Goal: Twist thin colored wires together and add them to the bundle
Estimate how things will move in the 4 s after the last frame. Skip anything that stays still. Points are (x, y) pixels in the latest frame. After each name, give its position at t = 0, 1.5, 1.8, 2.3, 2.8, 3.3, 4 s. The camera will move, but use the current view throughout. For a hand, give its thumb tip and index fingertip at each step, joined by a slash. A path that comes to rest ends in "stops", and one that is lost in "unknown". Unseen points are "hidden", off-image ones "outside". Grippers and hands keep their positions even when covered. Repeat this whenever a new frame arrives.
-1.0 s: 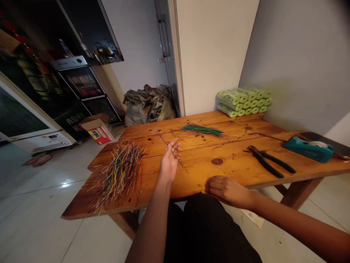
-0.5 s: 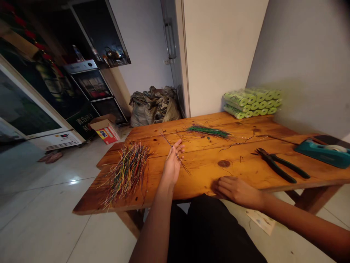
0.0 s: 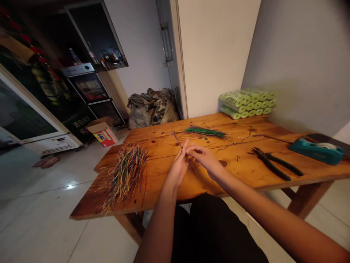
small bunch of thin purple and red wires: (183, 150) (195, 168) (202, 174) (174, 171) (174, 171) (179, 169) (189, 169)
left hand: (185, 148)/(188, 140) (196, 168)/(199, 165) (202, 174)/(201, 174) (172, 169)/(170, 168) (174, 170)/(172, 168) (179, 168)/(178, 168) (192, 167)/(188, 165)
right hand: (187, 151)/(186, 153) (199, 174)/(200, 176) (207, 180)/(208, 183) (231, 179)/(226, 175) (229, 194)/(223, 181) (237, 192)/(225, 187) (199, 163)/(196, 164)

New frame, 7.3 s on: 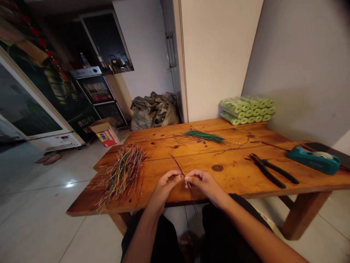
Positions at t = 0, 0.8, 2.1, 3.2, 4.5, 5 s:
small bunch of thin purple and red wires: (185, 178) (182, 173) (185, 170) (189, 170) (187, 165) (139, 152)
left hand: (182, 176)/(184, 175) (181, 172)/(182, 174) (183, 170)/(185, 174) (187, 170)/(188, 173) (184, 166)/(187, 163) (143, 149)/(144, 149)
right hand: (186, 177)/(186, 181) (189, 169)/(184, 175) (189, 173)/(189, 166) (190, 173)/(192, 175) (192, 168)/(190, 178) (183, 174)/(182, 185)

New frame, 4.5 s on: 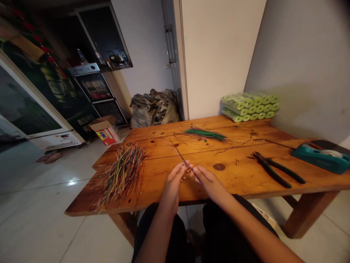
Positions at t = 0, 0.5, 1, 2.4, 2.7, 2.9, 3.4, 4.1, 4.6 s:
small bunch of thin purple and red wires: (188, 165) (138, 152) (120, 156) hidden hidden hidden hidden hidden hidden
small bunch of thin green and yellow wires: hidden hidden hidden hidden hidden hidden hidden (170, 149) (179, 148)
left hand: (184, 166)/(188, 162) (141, 149)/(143, 148) (129, 151)/(128, 154) (206, 162)/(206, 171) (203, 161)/(204, 169) (202, 160)/(203, 168) (203, 152)/(206, 153) (165, 142)/(172, 143) (181, 143)/(185, 145)
right hand: (193, 168)/(191, 178) (183, 175)/(182, 185) (187, 172)/(187, 179) (240, 121)/(242, 122) (258, 102)/(263, 106) (274, 102)/(274, 102) (235, 117)/(235, 121) (224, 117)/(223, 122) (191, 129)/(190, 131)

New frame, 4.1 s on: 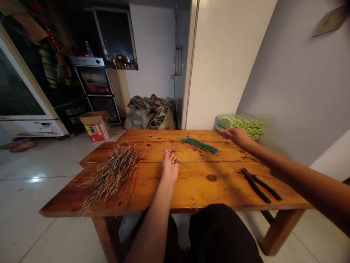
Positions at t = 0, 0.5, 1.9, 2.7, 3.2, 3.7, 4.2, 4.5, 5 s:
small bunch of thin green and yellow wires: (171, 155) (181, 155) (182, 159) (185, 161) (167, 166) (168, 164) (169, 164) (168, 163) (172, 155)
left hand: (167, 147)/(174, 150) (184, 150)/(187, 153) (183, 158)/(183, 166) (187, 161)/(186, 170) (165, 156)/(168, 162) (166, 159)/(169, 163) (167, 160)/(170, 163) (165, 159)/(168, 162) (172, 154)/(174, 151)
right hand: (222, 133)/(220, 137) (194, 139)/(191, 140) (188, 147)/(183, 149) (188, 148)/(182, 149) (179, 150)/(181, 149) unknown

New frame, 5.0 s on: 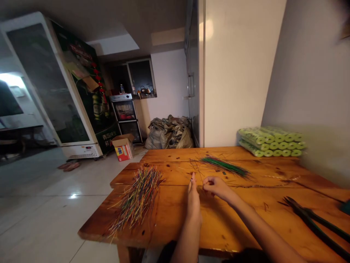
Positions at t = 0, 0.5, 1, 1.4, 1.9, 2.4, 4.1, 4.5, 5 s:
small bunch of thin green and yellow wires: (194, 179) (203, 184) (202, 185) (203, 188) (208, 189) (194, 180) (203, 177) (199, 175) (197, 178)
left hand: (193, 178)/(195, 174) (202, 179)/(209, 179) (200, 178)/(206, 181) (204, 178)/(207, 184) (207, 186)/(207, 186) (194, 180)/(194, 178) (203, 175)/(203, 175) (202, 173)/(198, 170) (198, 177)/(197, 177)
right hand: (205, 188)/(205, 188) (209, 196)/(209, 194) (205, 190)/(205, 191) (206, 190)/(205, 191) (235, 216)/(227, 213) (256, 226)/(250, 213) (282, 234)/(276, 228) (213, 166)/(213, 169) (202, 175)/(203, 178)

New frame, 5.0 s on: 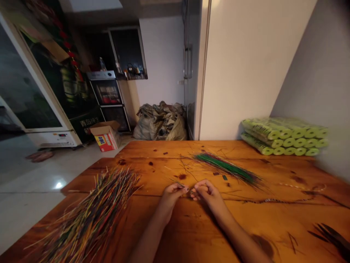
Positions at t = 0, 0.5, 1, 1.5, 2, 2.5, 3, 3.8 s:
small bunch of thin green and yellow wires: (188, 190) (193, 198) (193, 196) (195, 196) (194, 199) (189, 194) stops
left hand: (189, 189)/(188, 189) (194, 199)/(194, 198) (191, 194)/(191, 193) (194, 202)/(193, 194) (194, 198)/(189, 197) (189, 191)/(184, 193) (189, 191)/(191, 192) (191, 196)/(189, 198)
right hand: (195, 187)/(197, 190) (200, 196)/(201, 199) (196, 197)/(197, 196) (197, 199)/(195, 193) (195, 199)/(193, 193) (191, 197)/(191, 193) (190, 196)/(194, 197) (195, 195)/(192, 196)

